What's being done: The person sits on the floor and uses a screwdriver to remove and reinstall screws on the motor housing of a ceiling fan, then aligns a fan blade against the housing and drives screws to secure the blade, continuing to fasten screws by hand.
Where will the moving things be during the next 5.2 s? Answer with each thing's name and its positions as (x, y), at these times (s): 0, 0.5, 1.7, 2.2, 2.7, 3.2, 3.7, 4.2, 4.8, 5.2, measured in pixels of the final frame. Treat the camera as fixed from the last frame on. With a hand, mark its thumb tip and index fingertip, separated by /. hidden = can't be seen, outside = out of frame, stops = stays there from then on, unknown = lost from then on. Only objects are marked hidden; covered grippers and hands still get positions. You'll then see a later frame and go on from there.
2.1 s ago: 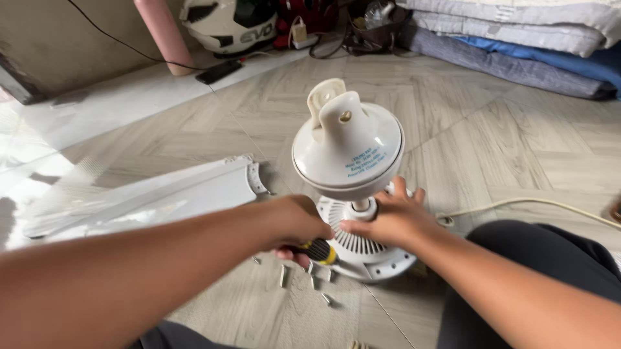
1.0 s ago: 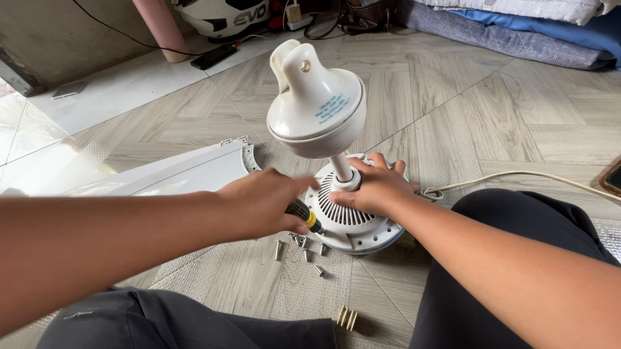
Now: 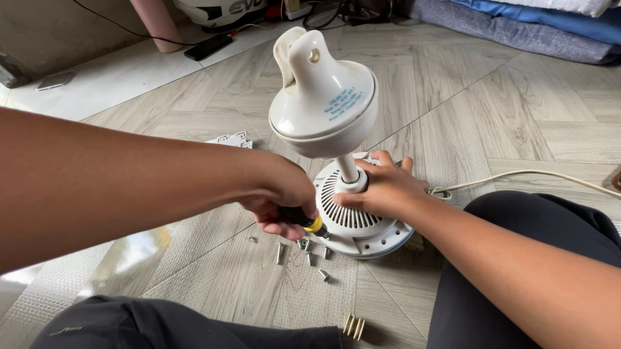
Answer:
white ceiling fan motor with downrod: (346, 167) (336, 170) (349, 169) (387, 161) (389, 153) (376, 152) (367, 154) (363, 156) (357, 161) (350, 156)
black and yellow screwdriver: (305, 220) (294, 221) (258, 214) (237, 289) (222, 285) (222, 285) (222, 285) (222, 285) (247, 282) (274, 231)
small silver screw: (252, 239) (252, 239) (252, 239) (252, 239) (254, 244) hidden hidden hidden (323, 241) (323, 241)
left hand: (319, 216)/(310, 225) (313, 232)/(285, 237) (251, 210)/(222, 207) (235, 293)/(250, 271) (260, 250)/(262, 238) (264, 225)/(260, 228) (351, 237)/(347, 230) (348, 247)/(342, 242) (254, 302)/(258, 271) (285, 242)/(279, 225)
right hand: (336, 204)/(345, 166) (330, 208)/(342, 167) (332, 204)/(347, 165) (363, 202)/(363, 166) (361, 185)/(374, 170) (349, 176)/(350, 162) (340, 177)/(351, 163) (335, 180)/(350, 165) (333, 184)/(350, 173) (324, 198)/(343, 172)

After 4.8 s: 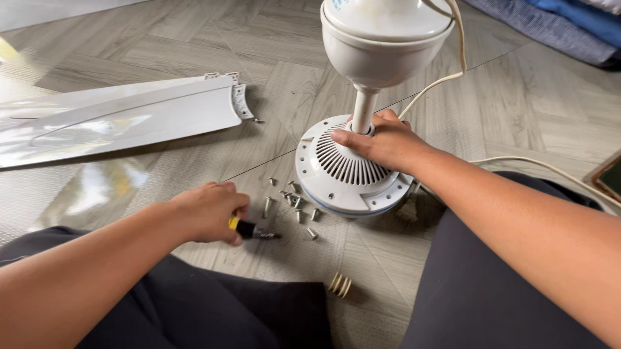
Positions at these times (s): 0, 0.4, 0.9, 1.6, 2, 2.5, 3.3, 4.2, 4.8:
white ceiling fan motor with downrod: (363, 114) (356, 109) (348, 111) (345, 112) (343, 118) (345, 115) (337, 124) (339, 126) (340, 121)
black and yellow screwdriver: (238, 226) (290, 171) (320, 169) (334, 171) (333, 171) (333, 165) (321, 177) (317, 185) (319, 176)
left hand: (239, 246)/(244, 217) (283, 189)/(276, 170) (298, 178)/(290, 168) (302, 175)/(298, 169) (316, 176)/(299, 171) (322, 158)/(292, 147) (312, 152)/(274, 183) (311, 182)/(297, 192) (311, 158)/(276, 178)
right hand: (336, 136)/(351, 128) (323, 149)/(343, 125) (321, 152)/(339, 128) (323, 149)/(342, 123) (325, 153)/(343, 116) (316, 150)/(338, 116) (320, 161)/(344, 114) (324, 164)/(340, 117) (323, 158)/(344, 112)

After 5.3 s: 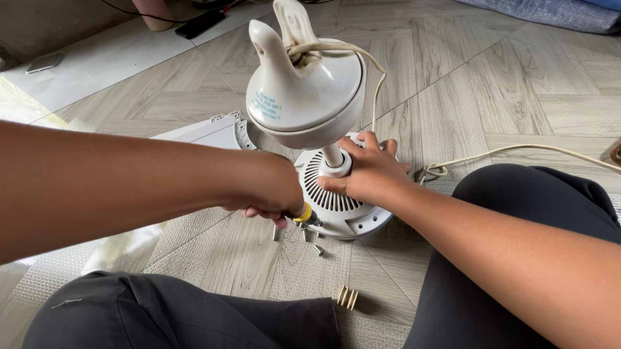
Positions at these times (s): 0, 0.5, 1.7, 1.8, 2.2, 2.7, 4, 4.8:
black and yellow screwdriver: (304, 212) (293, 205) hidden hidden (287, 199) (297, 203) (282, 188) (280, 198)
left hand: (298, 211)/(289, 216) (307, 182)/(290, 209) (277, 224)/(305, 205) (270, 224)/(299, 210) (295, 186)/(290, 201) (284, 215)/(308, 197) (294, 172)/(280, 191) (289, 170)/(269, 200)
right hand: (318, 187)/(329, 140) (316, 186)/(331, 140) (320, 190)/(327, 143) (320, 185)/(332, 141) (318, 183)/(335, 138) (318, 186)/(334, 142) (333, 186)/(341, 147) (323, 191)/(331, 144)

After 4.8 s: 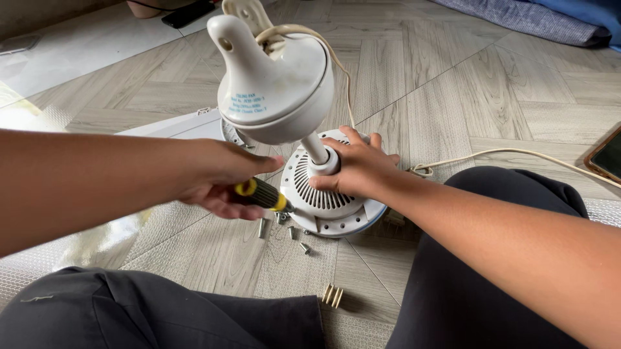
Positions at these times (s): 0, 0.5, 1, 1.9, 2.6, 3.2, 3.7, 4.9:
white ceiling fan motor with downrod: (315, 149) (318, 143) (322, 148) (310, 157) (309, 148) (303, 149) (308, 154) (370, 129)
black and yellow screwdriver: (267, 195) (266, 187) (277, 190) (277, 203) (264, 192) (265, 197) (264, 204) (209, 223)
left hand: (277, 166)/(255, 196) (273, 180)/(261, 194) (258, 196)/(271, 183) (269, 202)/(270, 198) (265, 185)/(258, 198) (270, 200)/(263, 180) (271, 206)/(244, 217) (214, 237)/(196, 235)
right hand: (311, 189)/(319, 143) (310, 184)/(321, 144) (316, 189)/(323, 144) (310, 195)/(313, 151) (309, 190)/(311, 150) (306, 190)/(309, 148) (308, 194)/(311, 149) (348, 166)/(362, 139)

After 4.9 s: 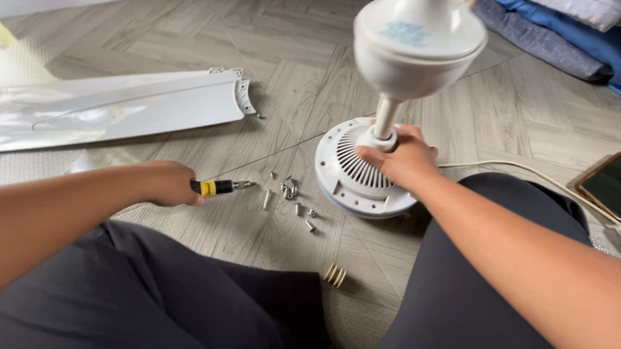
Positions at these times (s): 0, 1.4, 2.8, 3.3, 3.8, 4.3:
white ceiling fan motor with downrod: (385, 120) (419, 131) (379, 120) stops
black and yellow screwdriver: (209, 187) (220, 142) stops
left hand: (207, 204)/(187, 199) (272, 195)/(269, 191) (327, 188)/(321, 187) (338, 195)/(334, 192) (324, 185)/(328, 183) (336, 197)/(328, 197)
right hand: (357, 153)/(374, 129) (380, 161)/(383, 137) (342, 152)/(372, 133) stops

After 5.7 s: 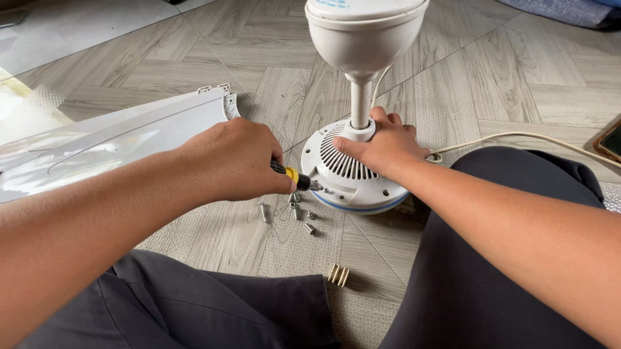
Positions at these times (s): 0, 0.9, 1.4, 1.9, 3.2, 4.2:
white ceiling fan motor with downrod: (360, 107) (356, 110) (354, 110) (352, 112) (347, 116) (345, 120)
black and yellow screwdriver: (291, 175) (301, 173) (302, 171) (305, 173) (310, 175) (304, 177)
left hand: (289, 188)/(269, 181) (296, 189)/(274, 174) (296, 187)/(276, 168) (296, 184)/(277, 176) (307, 154)/(306, 128) (300, 163)/(290, 164)
right hand: (332, 147)/(367, 114) (330, 148)/(360, 119) (329, 149)/(358, 122) (328, 150)/(358, 124) (329, 154)/(358, 124) (328, 159)/(356, 123)

